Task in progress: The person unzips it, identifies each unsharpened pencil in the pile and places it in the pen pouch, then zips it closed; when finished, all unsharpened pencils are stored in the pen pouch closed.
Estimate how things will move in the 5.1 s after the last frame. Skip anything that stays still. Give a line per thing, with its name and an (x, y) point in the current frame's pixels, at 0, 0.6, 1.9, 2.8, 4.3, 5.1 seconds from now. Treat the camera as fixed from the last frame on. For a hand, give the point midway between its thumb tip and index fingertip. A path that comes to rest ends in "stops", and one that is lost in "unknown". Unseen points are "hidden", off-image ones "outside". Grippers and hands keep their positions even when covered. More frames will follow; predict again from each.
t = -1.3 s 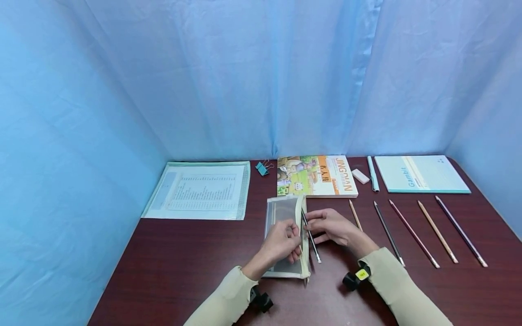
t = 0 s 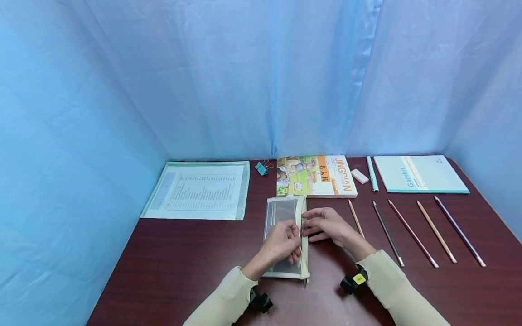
translucent mesh pen pouch with cream zipper: (286, 237) (287, 237) (287, 240) (288, 238) (294, 219) (294, 219)
left hand: (303, 239) (303, 238) (303, 287) (270, 263) (264, 225) (264, 225)
right hand: (308, 218) (316, 203) (309, 202) (335, 223) (307, 233) (267, 241)

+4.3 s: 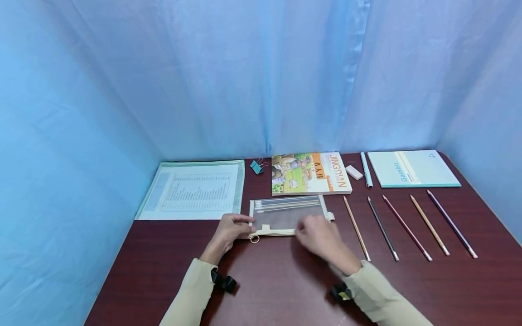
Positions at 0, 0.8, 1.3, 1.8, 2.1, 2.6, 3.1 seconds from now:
right hand: (303, 230) (263, 240) (261, 244) (265, 242) (263, 239) (270, 237) (302, 234)

